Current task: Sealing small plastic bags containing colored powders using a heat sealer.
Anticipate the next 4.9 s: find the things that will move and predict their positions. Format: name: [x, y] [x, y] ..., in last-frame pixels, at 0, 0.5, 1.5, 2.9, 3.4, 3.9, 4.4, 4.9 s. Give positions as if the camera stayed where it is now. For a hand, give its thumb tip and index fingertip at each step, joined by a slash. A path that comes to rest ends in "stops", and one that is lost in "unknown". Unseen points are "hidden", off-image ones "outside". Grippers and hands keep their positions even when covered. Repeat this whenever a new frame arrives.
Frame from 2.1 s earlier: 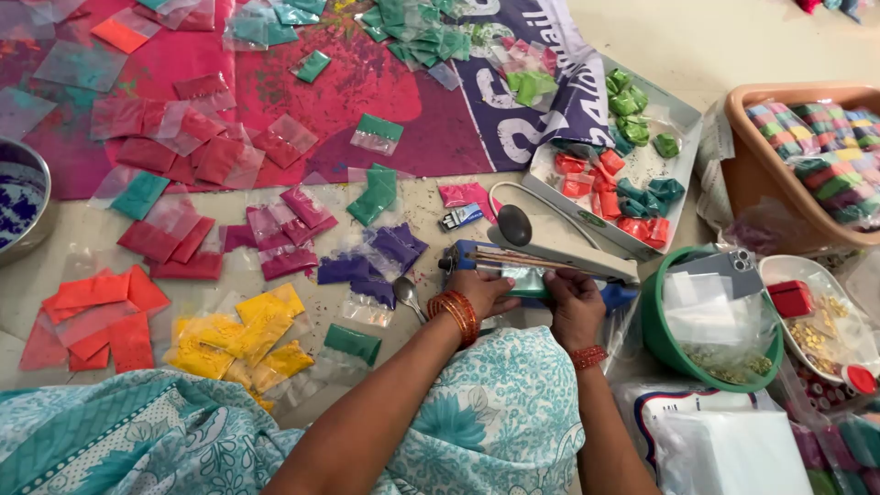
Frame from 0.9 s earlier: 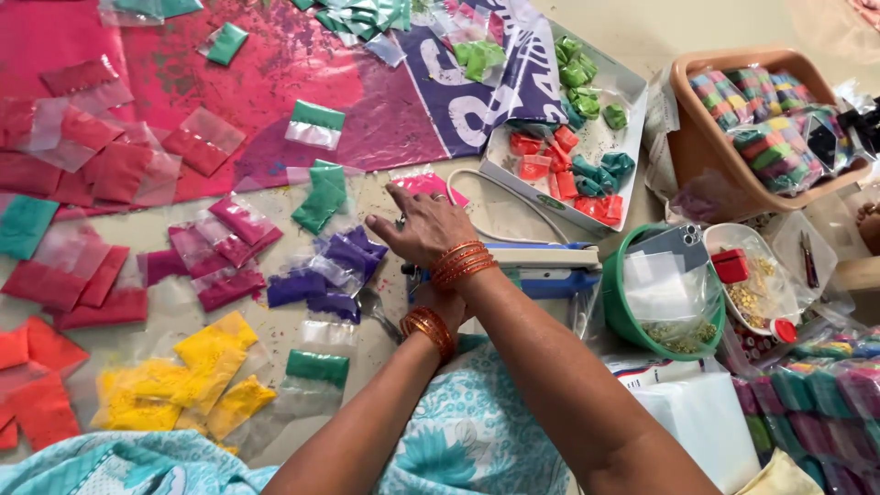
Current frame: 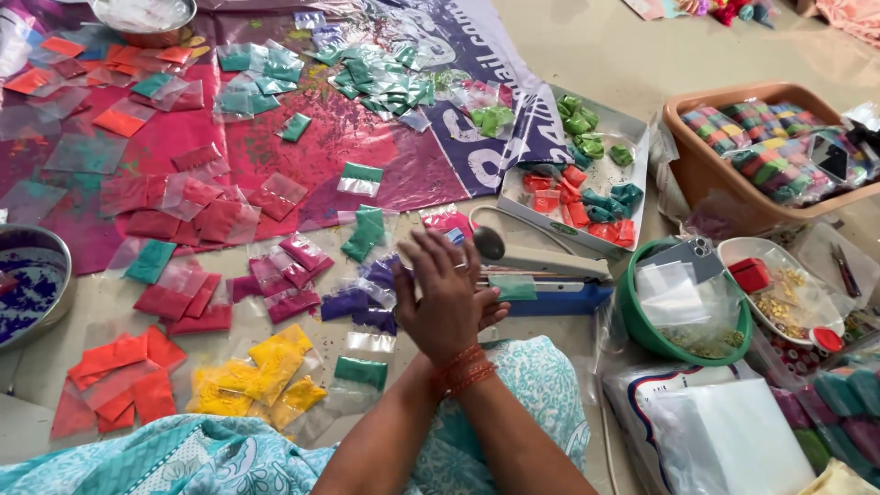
small green powder packet: [512, 287] [410, 314] [375, 309] [406, 230] stops
green powder packet: [360, 371] [360, 371] [360, 371] [360, 371] [345, 378] [329, 384] [477, 312] [516, 293]
left hand: [478, 293]/[482, 272] [388, 296]/[387, 297] [358, 317]/[353, 307] [331, 344]/[333, 329] [339, 404]/[334, 365] [347, 376]/[341, 356] [455, 272]/[458, 275] [496, 278]/[498, 282]
right hand: [400, 267]/[406, 241] [435, 268]/[434, 260] [396, 292]/[391, 298] [393, 315]/[387, 304] [361, 412]/[354, 384] [363, 378]/[344, 367] [503, 280]/[495, 272] [538, 284]/[534, 285]

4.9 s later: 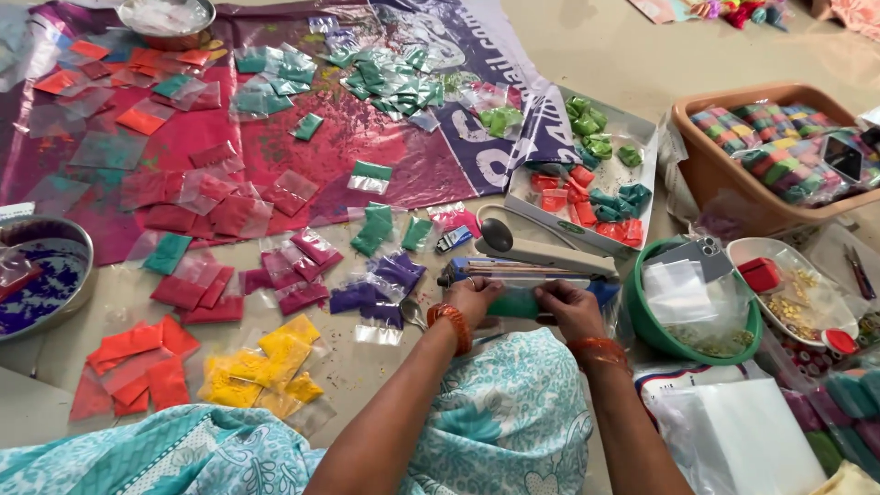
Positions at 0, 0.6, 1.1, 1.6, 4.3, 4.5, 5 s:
blue heat sealer: [533, 272] [533, 272] [533, 272] [517, 276] [527, 328] stops
green powder packet: [514, 298] [513, 291] [507, 289] hidden [526, 274] [505, 268] [338, 408]
left hand: [498, 284]/[501, 288] [500, 299]/[501, 303] [497, 296]/[499, 301] [496, 302]/[492, 301] outside [96, 488]/[37, 471] [316, 391]/[329, 387]
right hand: [540, 291]/[536, 292] [535, 279]/[536, 282] [506, 231]/[514, 226] [400, 249]/[410, 212] [549, 269]/[553, 271] [537, 259]/[539, 257] [397, 378]/[393, 368]

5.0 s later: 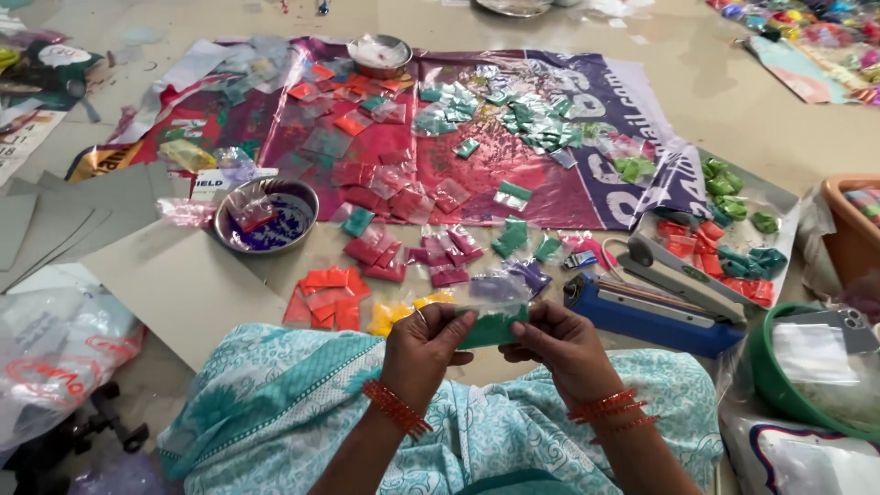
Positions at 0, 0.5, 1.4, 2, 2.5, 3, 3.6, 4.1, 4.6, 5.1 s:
green powder packet: [492, 322] [473, 342] [493, 320] [541, 315] [519, 209] stops
steel spoon: [535, 302] [535, 302] [535, 302] [535, 302] [535, 302] [535, 302] [535, 302] [551, 303] [565, 303] [573, 316]
left hand: [469, 315]/[475, 319] [451, 329]/[454, 331] [436, 316]/[470, 332] [368, 319]/[357, 302] [300, 356]/[285, 341] [441, 390]/[424, 389] [451, 396]/[434, 392] [467, 398]/[452, 394] [470, 401]/[451, 394] [462, 373]/[448, 374]
right hand: [524, 327]/[520, 322] [515, 321]/[501, 319] [519, 309]/[516, 306] [549, 302]/[549, 295] [523, 321]/[524, 314] [473, 402]/[476, 400] [475, 391]/[479, 390] [540, 310]/[545, 293] [571, 324]/[579, 314] [594, 349]/[594, 340]

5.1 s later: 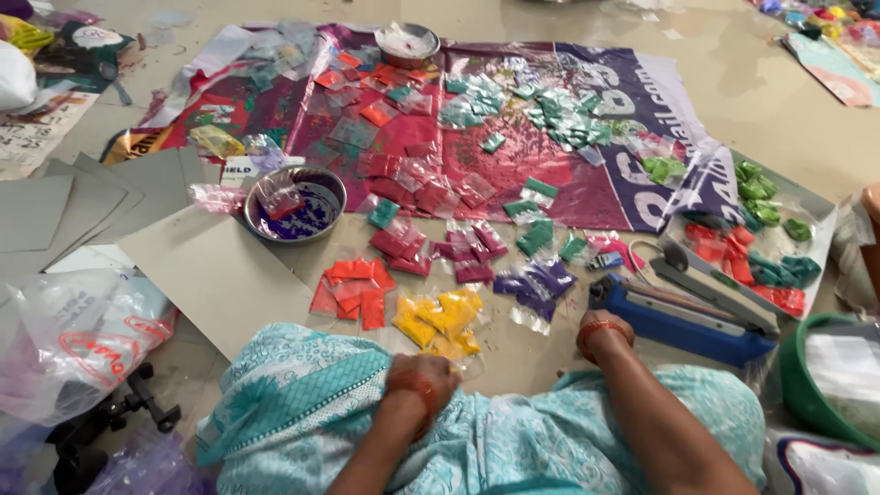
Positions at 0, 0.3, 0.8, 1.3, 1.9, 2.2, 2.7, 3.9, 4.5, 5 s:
teal powder packet: [382, 213] [382, 213] [382, 213] [386, 199] [444, 226] [510, 255] [511, 293] [504, 336] [492, 333] [511, 361]
steel spoon: [569, 320] [574, 329] [584, 346] stops
left hand: [457, 373]/[443, 373] [336, 343]/[316, 335] [338, 317]/[323, 331] [345, 321]/[331, 329] [342, 315]/[324, 328] [369, 301]/[369, 296] [474, 328]/[482, 309] [468, 349]/[468, 352] [388, 316]/[390, 313] [319, 338]/[297, 332]
right hand: [592, 352]/[592, 343] [520, 267]/[517, 265] [403, 257]/[405, 252] [373, 255]/[384, 228] [486, 250]/[488, 240] [538, 275]/[541, 252] [531, 314]/[533, 294] [488, 348]/[492, 343] [489, 360]/[498, 360] [515, 361]/[527, 368]

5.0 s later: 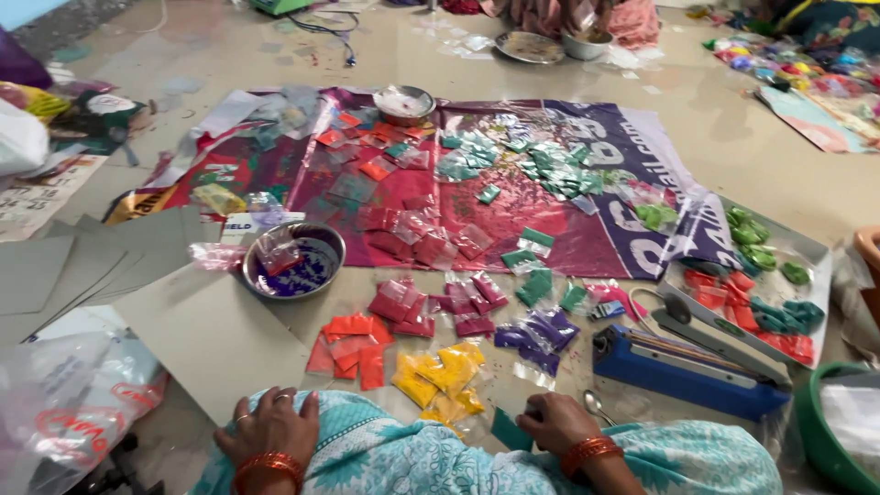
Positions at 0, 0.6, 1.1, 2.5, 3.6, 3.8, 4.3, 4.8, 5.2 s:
teal powder packet: [512, 429] [512, 403] [514, 409] [512, 410] [506, 424] [502, 432] [499, 426] [498, 422] [501, 418]
left hand: [311, 397]/[288, 390] [308, 392]/[292, 391] [312, 385]/[296, 384] [307, 380]/[294, 382] [420, 333]/[424, 316] [410, 327]/[412, 316] [379, 371]/[346, 329] [371, 366]/[343, 322] [301, 394]/[278, 390]
right hand: [518, 417]/[531, 424] [524, 402]/[533, 410] [528, 408]/[535, 410] [530, 418]/[536, 416] [528, 437]/[537, 435] [526, 444]/[536, 441] [521, 439]/[528, 436] [522, 431]/[527, 426] [530, 416]/[531, 408]

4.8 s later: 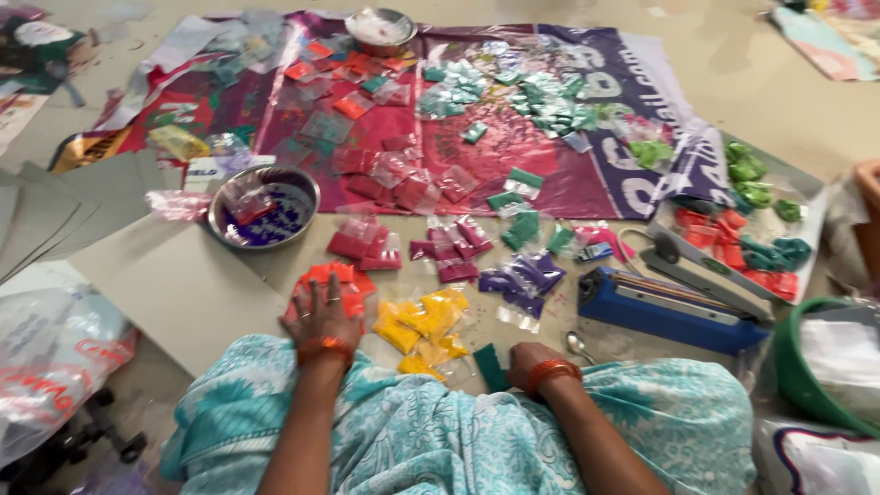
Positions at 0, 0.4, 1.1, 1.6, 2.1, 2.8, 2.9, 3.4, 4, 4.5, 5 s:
green powder packet: [507, 203] [507, 203] [507, 203] [507, 203] [507, 203] [507, 203] [507, 203] [507, 203] [507, 203] [551, 196] hidden
green powder packet with clear top: [524, 182] [524, 182] [524, 182] [524, 182] [524, 182] [524, 182] [515, 178] [524, 171] [512, 221] hidden hidden
bunch of purple powder packets: [523, 281] [523, 281] [514, 285] [517, 316] [535, 332] stops
left hand: [361, 317]/[329, 273] [290, 347]/[266, 343] [283, 346]/[261, 347] [286, 342]/[265, 344] [286, 353]/[266, 352] [294, 364]/[275, 363] [294, 365]/[275, 364] [295, 363]/[276, 361] [294, 363]/[275, 365] [298, 354]/[282, 355] [297, 354]/[282, 356]
right hand: [515, 375]/[519, 370] [523, 361]/[523, 353] [513, 308]/[500, 274] [533, 316]/[510, 305] [551, 272]/[536, 250] [544, 186]/[542, 180] [534, 196]/[530, 191] [550, 177]/[549, 176] [518, 228]/[531, 223] [567, 185]/[569, 170] [560, 247]/[564, 227]

